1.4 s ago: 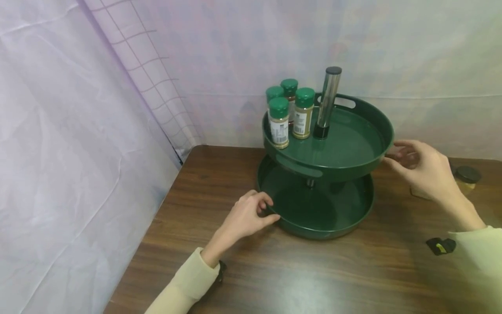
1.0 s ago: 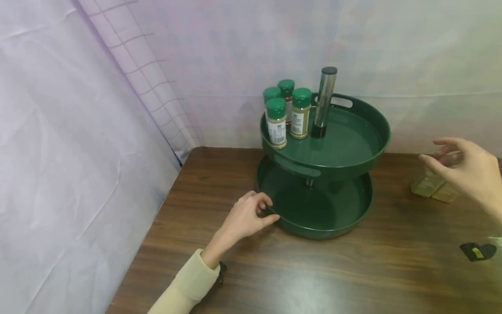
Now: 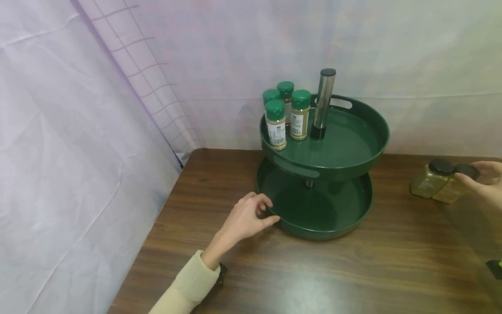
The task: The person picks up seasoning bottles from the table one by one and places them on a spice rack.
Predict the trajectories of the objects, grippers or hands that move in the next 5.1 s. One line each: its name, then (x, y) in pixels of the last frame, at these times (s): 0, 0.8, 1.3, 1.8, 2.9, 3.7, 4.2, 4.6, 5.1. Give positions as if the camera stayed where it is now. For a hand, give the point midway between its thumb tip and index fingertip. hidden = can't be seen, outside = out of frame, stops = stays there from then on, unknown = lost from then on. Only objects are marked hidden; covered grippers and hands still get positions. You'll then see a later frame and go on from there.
black-lidded jar of yellow spice: (456, 184) (462, 185) hidden hidden (335, 188) (327, 186) stops
right hand: (460, 169) (469, 174) unknown

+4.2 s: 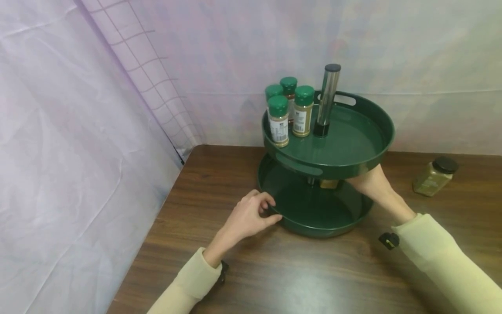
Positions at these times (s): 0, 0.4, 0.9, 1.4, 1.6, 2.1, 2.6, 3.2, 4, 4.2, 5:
black-lidded jar of green spice: (435, 177) (435, 177) (435, 177) (435, 177) (435, 177) (435, 177) (425, 179) (423, 171) (356, 178) (347, 182) (338, 188)
right hand: (339, 157) (352, 168) (386, 167) (434, 163) (444, 162) (446, 164) (442, 169) (444, 160) (394, 160) (381, 163) (364, 171)

